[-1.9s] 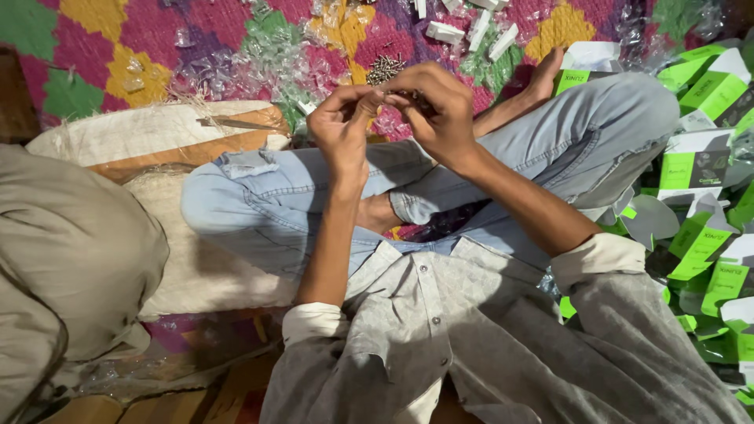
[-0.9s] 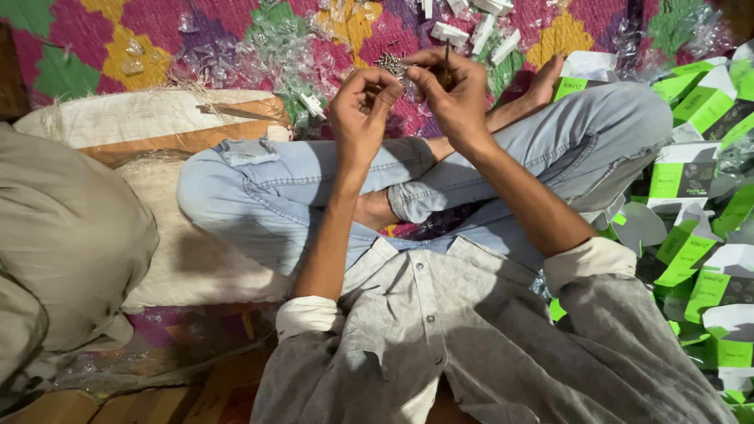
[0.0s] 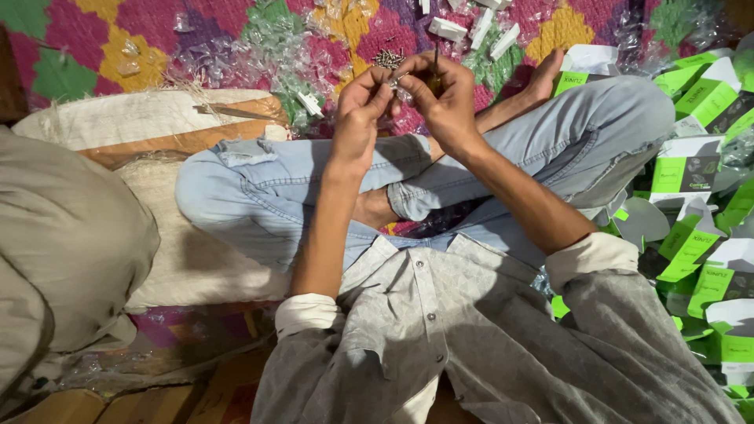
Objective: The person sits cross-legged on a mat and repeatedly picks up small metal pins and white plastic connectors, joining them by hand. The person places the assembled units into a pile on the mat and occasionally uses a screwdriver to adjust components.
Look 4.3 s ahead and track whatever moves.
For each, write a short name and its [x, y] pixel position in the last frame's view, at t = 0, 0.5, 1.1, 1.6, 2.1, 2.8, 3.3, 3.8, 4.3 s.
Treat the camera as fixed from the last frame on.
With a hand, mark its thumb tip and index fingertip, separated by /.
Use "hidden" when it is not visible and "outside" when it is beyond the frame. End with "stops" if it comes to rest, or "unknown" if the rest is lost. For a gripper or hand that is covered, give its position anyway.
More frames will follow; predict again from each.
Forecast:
small screwdriver with amber handle: [435, 77] [434, 66] [462, 45] [455, 30] [449, 30] [443, 29] [449, 27] [456, 24] [447, 27]
small clear plastic connector: [394, 82] [395, 70] [383, 58] [355, 33] hidden hidden hidden hidden hidden
small clear plastic connector: hidden hidden hidden hidden hidden hidden hidden outside [409, 31]
left hand: [390, 85]/[395, 85] [392, 72]/[387, 75] [383, 56]/[382, 64] [355, 34]/[352, 39] [330, 74]/[328, 69] [330, 59]/[305, 49] outside outside [413, 28]/[406, 31]
right hand: [400, 79]/[400, 79] [402, 66]/[403, 66] [431, 36]/[431, 44] [430, 30]/[433, 20] [479, 77]/[481, 71] [424, 42]/[438, 33] [428, 45]/[438, 38] [428, 24]/[433, 4] [417, 33]/[418, 32]

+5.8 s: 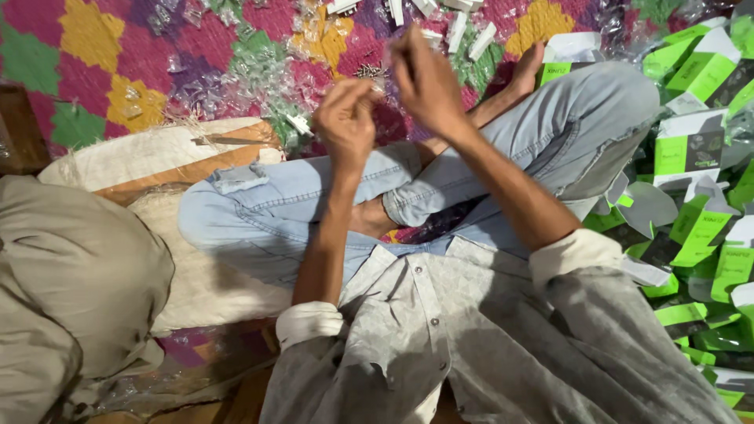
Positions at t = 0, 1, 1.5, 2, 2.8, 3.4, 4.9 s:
small screwdriver with amber handle: hidden [405, 79] [420, 68] [403, 86] [399, 88] [404, 78] [493, 21]
small clear plastic connector: [377, 86] [383, 97] [373, 90] [363, 98] [368, 90] [371, 97] hidden
left hand: [372, 87]/[374, 80] [385, 106]/[385, 109] [372, 101]/[373, 104] [367, 103]/[367, 104] [363, 89]/[374, 105] [360, 90]/[362, 112] [216, 50]/[201, 56]
right hand: [397, 58]/[401, 45] [396, 84]/[389, 80] [381, 78]/[388, 73] [370, 99]/[369, 92] [369, 91]/[372, 93] [374, 88]/[378, 91] [463, 6]/[474, 24]

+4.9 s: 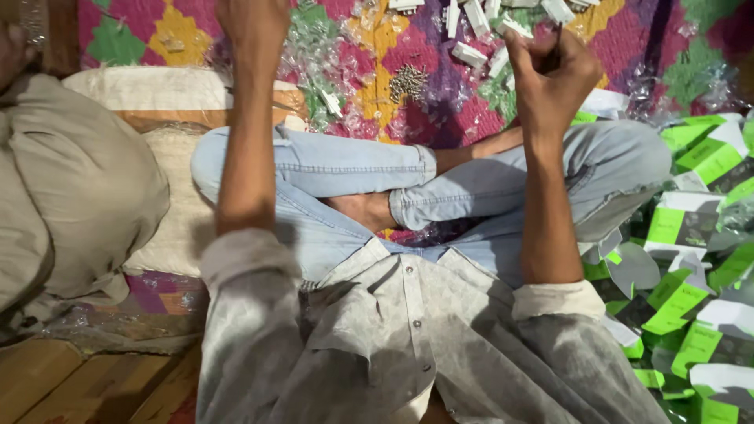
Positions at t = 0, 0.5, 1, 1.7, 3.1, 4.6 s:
small screwdriver with amber handle: [550, 54] [526, 51] [450, 96] [448, 92] [437, 100] [444, 90]
small clear plastic connector: hidden hidden [388, 59] [412, 76] [401, 76] [414, 78]
left hand: [280, 8]/[264, 10] [266, 5]/[258, 2] [378, 65]/[373, 62] [413, 85]/[409, 75] [393, 70]/[396, 66] [412, 88]/[410, 84]
right hand: [527, 32]/[532, 52] [512, 31]/[508, 13] [417, 94]/[423, 63] [417, 88]/[419, 83] [415, 89]/[412, 76] [422, 78]/[427, 69]

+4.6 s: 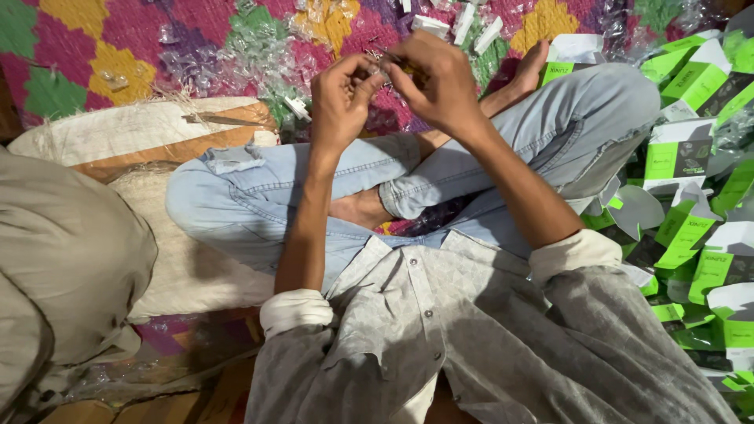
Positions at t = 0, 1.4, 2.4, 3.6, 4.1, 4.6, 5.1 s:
small screwdriver with amber handle: [415, 73] [411, 68] [408, 53] hidden hidden [416, 63] [411, 56]
small clear plastic connector: [381, 66] [372, 80] [321, 51] hidden hidden hidden hidden
left hand: [381, 77]/[378, 73] [369, 85]/[370, 82] [317, 60]/[316, 59] unknown
right hand: [389, 66]/[393, 55] [379, 85]/[375, 71] [387, 48]/[387, 51] [418, 23]/[404, 37] [396, 48]/[400, 59] [380, 69]/[384, 51] [379, 53]/[380, 54]

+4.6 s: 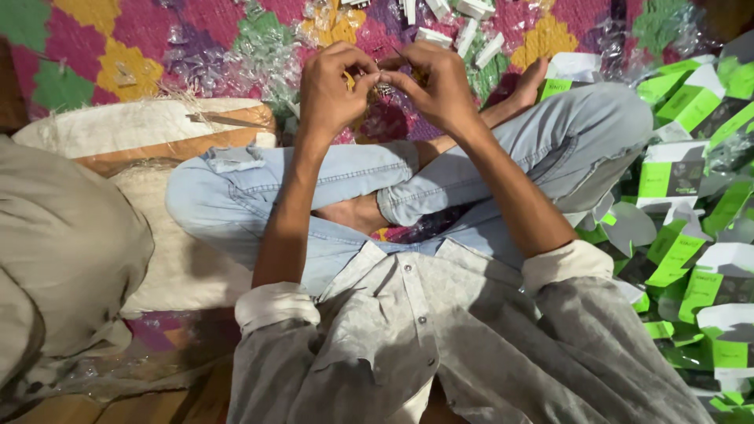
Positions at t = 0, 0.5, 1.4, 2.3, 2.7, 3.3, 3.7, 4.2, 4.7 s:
small screwdriver with amber handle: [418, 73] [414, 66] hidden hidden hidden [414, 75] [426, 64] [440, 50] [385, 71]
small clear plastic connector: [381, 71] [382, 60] [363, 61] [371, 69] [381, 89] [376, 79] [387, 91] [358, 78] [369, 84]
left hand: [373, 74]/[368, 72] [381, 65]/[378, 62] [360, 61]/[357, 56] [362, 64]/[363, 59] [380, 89]/[382, 84] [374, 80]/[375, 81] [390, 101]/[391, 99] [355, 80]/[355, 71] [362, 84]/[364, 84]
right hand: [383, 77]/[388, 60] [383, 61]/[384, 62] [382, 88]/[374, 63] [385, 81]/[387, 72] [447, 10]/[454, 15] [382, 78]/[389, 68] [417, 63]/[405, 58] [406, 56]/[423, 41] [376, 81]/[374, 70]

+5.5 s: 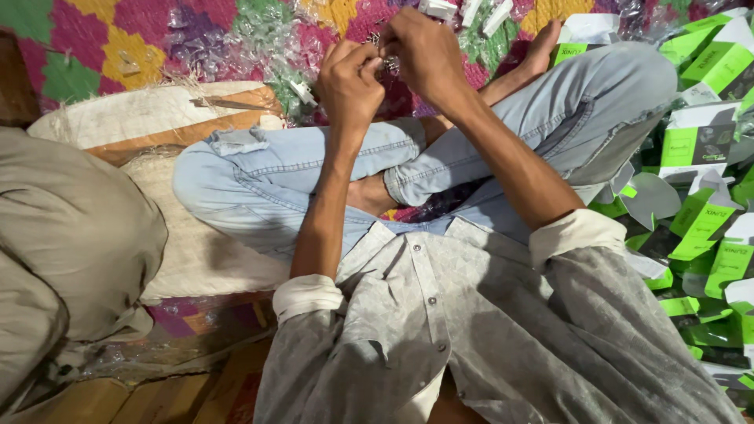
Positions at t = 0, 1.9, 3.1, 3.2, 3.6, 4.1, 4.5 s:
right hand: [387, 48]/[388, 42] [420, 25]/[398, 17] [391, 34]/[391, 35] [389, 35]/[390, 37] [380, 46]/[382, 28] [389, 43]/[392, 41] [387, 42]/[385, 43]

